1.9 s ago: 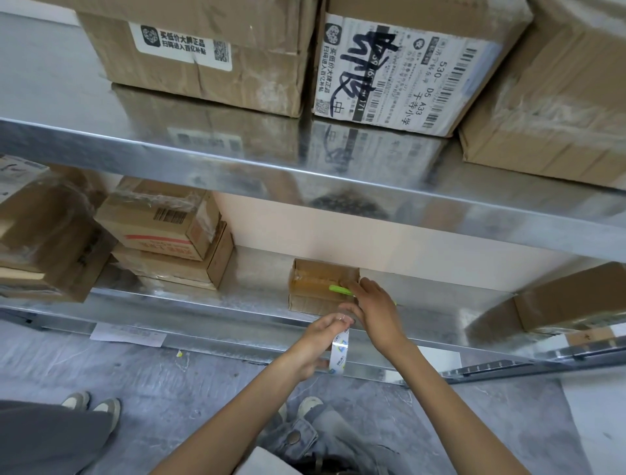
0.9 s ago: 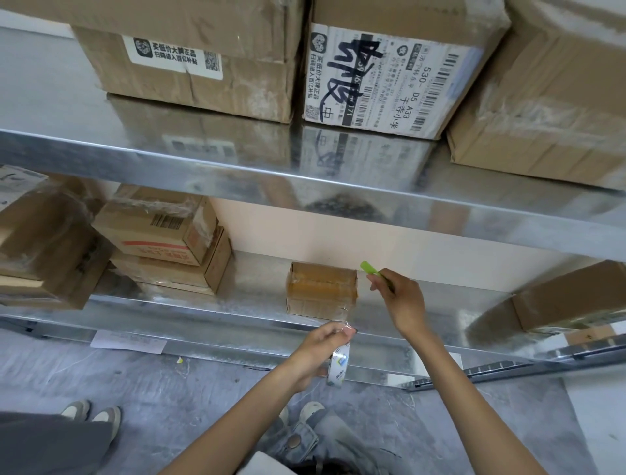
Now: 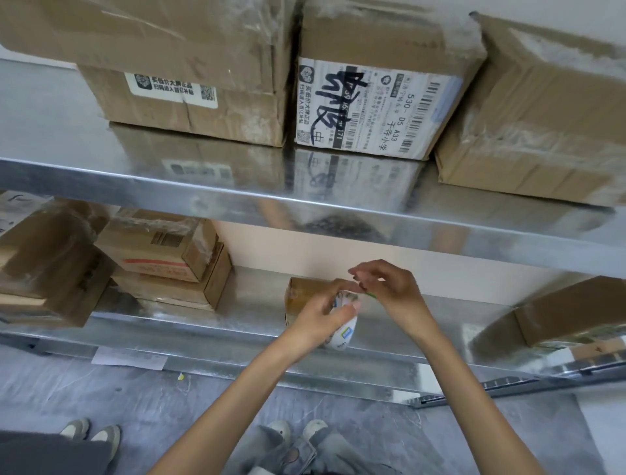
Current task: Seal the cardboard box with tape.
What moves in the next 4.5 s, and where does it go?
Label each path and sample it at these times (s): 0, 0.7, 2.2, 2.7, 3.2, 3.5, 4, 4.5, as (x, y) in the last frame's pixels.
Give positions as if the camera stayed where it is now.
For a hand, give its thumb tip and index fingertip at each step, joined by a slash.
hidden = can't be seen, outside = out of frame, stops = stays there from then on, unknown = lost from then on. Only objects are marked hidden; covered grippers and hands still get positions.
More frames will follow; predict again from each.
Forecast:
small cardboard box with yellow tape: (311, 297) (311, 297) (311, 297) (329, 298) (326, 298) (328, 303) (319, 310) (322, 315)
roll of clear tape: (341, 321) (336, 292) (373, 282) (375, 310) (381, 311) stops
green utility knife: (367, 291) hidden (388, 301) stops
left hand: (361, 303)/(362, 295) (358, 312)/(341, 267) (341, 286)/(329, 254) (327, 297)/(317, 288) (326, 296)/(315, 288) (326, 293)/(318, 283) (320, 312)/(309, 293) (323, 337)/(315, 285)
right hand: (359, 273)/(353, 274) (350, 279)/(348, 276) (376, 271)/(384, 263) (365, 325)/(374, 303) (344, 334)/(349, 298) (358, 341)/(345, 306) (348, 349)/(342, 296) (367, 373)/(344, 324)

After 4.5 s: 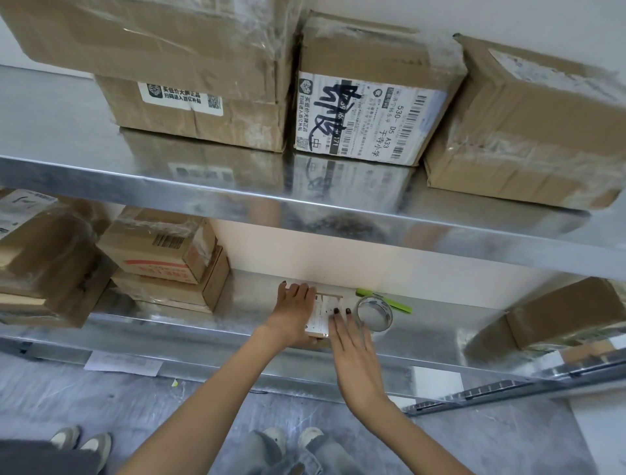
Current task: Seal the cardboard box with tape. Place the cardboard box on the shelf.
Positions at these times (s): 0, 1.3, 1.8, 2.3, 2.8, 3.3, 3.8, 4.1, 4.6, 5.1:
small cardboard box with yellow tape: (319, 313) (328, 313) (321, 311) (313, 306) (326, 278) (379, 323) (620, 164) outside outside outside
left hand: (320, 339)/(311, 288) (322, 357)/(320, 300) (317, 342)/(312, 286) (313, 317)/(282, 290) (286, 263)/(291, 263) (312, 317)/(317, 294) (424, 164)/(413, 11) outside outside outside
right hand: (362, 374)/(340, 326) (341, 340)/(336, 286) (334, 349)/(335, 306) (327, 319)/(344, 293) (366, 283)/(370, 270) (429, 334)/(435, 290) outside outside outside (466, 17)/outside

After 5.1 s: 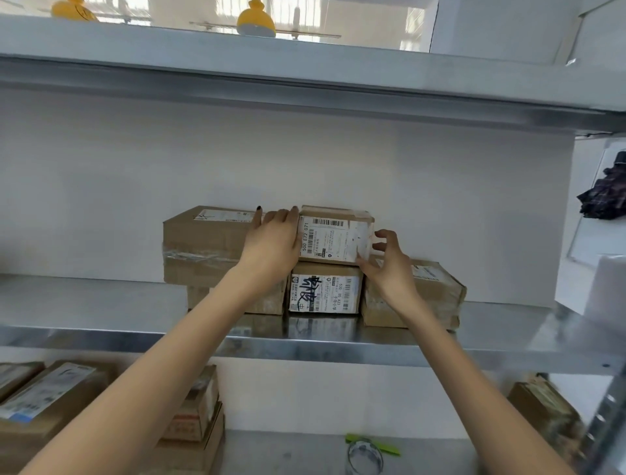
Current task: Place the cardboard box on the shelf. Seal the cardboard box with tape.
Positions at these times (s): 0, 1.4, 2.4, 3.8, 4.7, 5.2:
roll of clear tape: (365, 457) (365, 457) (365, 457) (365, 457) (377, 439) (320, 408)
cardboard box with red stripe: (194, 406) (194, 406) (224, 397) (299, 438) (307, 429) (297, 418)
left hand: (298, 230)/(295, 208) (242, 415)/(258, 405) (196, 389)/(196, 376) (262, 467)/(268, 456) (273, 454)/(277, 427) (326, 398)/(327, 386)
right hand: (356, 256)/(376, 232) (288, 408)/(270, 409) (249, 406)/(252, 391) (337, 449)/(336, 456) (373, 447)/(374, 435) (320, 411)/(314, 391)

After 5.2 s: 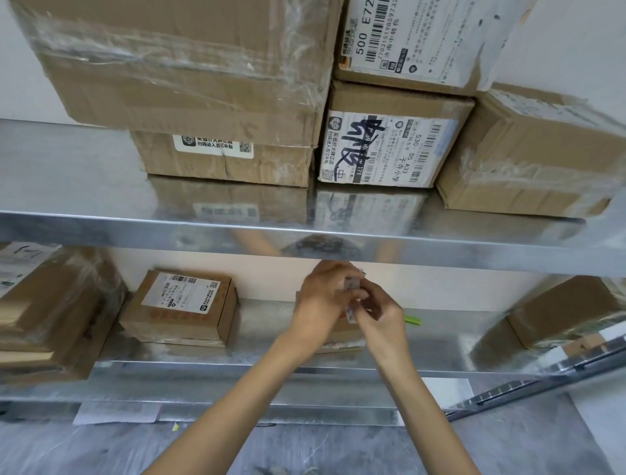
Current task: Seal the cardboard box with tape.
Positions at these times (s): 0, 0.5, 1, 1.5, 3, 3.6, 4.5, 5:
roll of clear tape: (352, 299) (327, 291) (318, 335) (310, 363) (310, 366) (310, 367) (311, 366) (319, 387)
left hand: (361, 290)/(363, 277) (320, 258)/(322, 267) (305, 260)/(308, 264) (303, 276)/(305, 282) (314, 306)/(310, 302) (314, 291)/(309, 299) (322, 330)/(310, 287) (323, 309)/(314, 312)
right hand: (353, 303)/(347, 283) (319, 291)/(316, 312) (314, 317)/(305, 343) (309, 332)/(298, 369) (308, 334)/(301, 366) (308, 335)/(304, 366) (314, 357)/(300, 373) (317, 357)/(303, 397)

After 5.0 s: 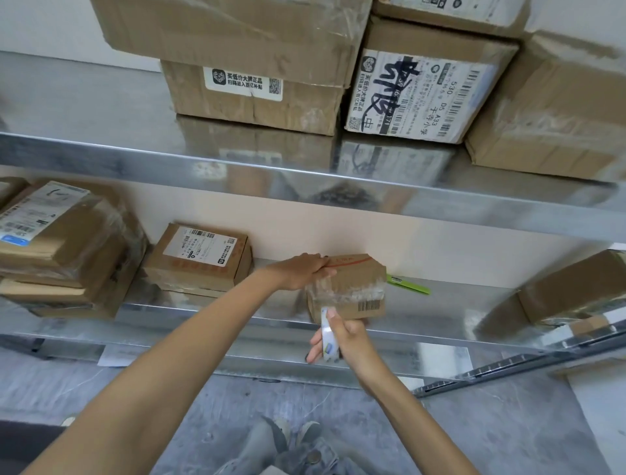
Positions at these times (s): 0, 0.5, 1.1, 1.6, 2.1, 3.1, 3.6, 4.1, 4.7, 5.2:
roll of clear tape: (330, 336) (330, 352) (332, 345) (331, 341) (328, 338) (325, 344) (327, 339) (325, 337) (330, 315) (327, 342)
left hand: (335, 270)/(327, 273) (331, 260)/(328, 263) (325, 261)/(309, 274) (331, 299)/(317, 256) (335, 315)/(318, 255) (332, 264)/(325, 271) (324, 264)/(316, 273) (335, 303)/(321, 260) (337, 272)/(332, 261) (331, 260)/(322, 271)
right hand: (328, 310)/(314, 344) (330, 322)/(317, 361) (328, 315)/(318, 351) (327, 314)/(318, 347) (325, 319)/(312, 338) (326, 315)/(314, 350) (326, 311)/(318, 348) (326, 308)/(314, 341) (333, 303)/(317, 329) (330, 311)/(321, 348)

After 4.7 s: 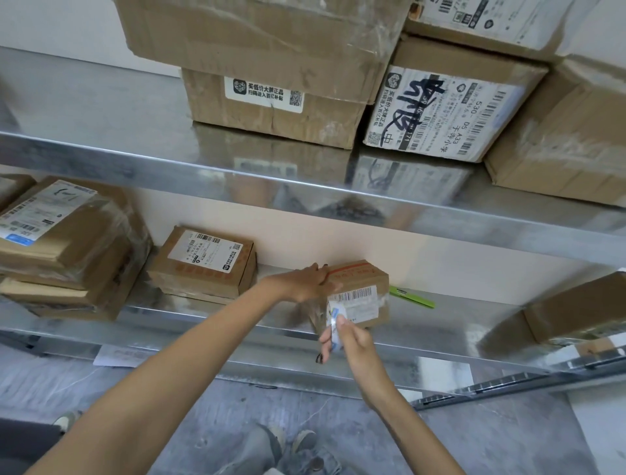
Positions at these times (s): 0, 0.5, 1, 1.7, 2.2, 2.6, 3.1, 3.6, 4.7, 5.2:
roll of clear tape: (336, 328) (332, 355) (329, 357) (327, 340) (324, 345) (331, 351) (332, 346) (323, 341) (322, 339) (323, 345)
green utility knife: (410, 297) (410, 297) (410, 297) (410, 297) (410, 297) (410, 297) (410, 297) (410, 297) (399, 292) (400, 286)
left hand: (343, 284)/(338, 271) (338, 271)/(328, 281) (337, 269)/(330, 284) (343, 279)/(329, 253) (343, 276)/(328, 254) (312, 302)/(304, 311) (340, 331)/(332, 323) (334, 318)/(330, 324) (334, 324)/(334, 315) (333, 328)/(335, 319)
right hand: (340, 316)/(323, 342) (336, 323)/(326, 362) (327, 321)/(319, 362) (323, 302)/(314, 331) (320, 321)/(312, 351) (324, 320)/(317, 350) (336, 318)/(326, 339) (336, 300)/(327, 276) (406, 300)/(399, 293) (402, 295)/(406, 294)

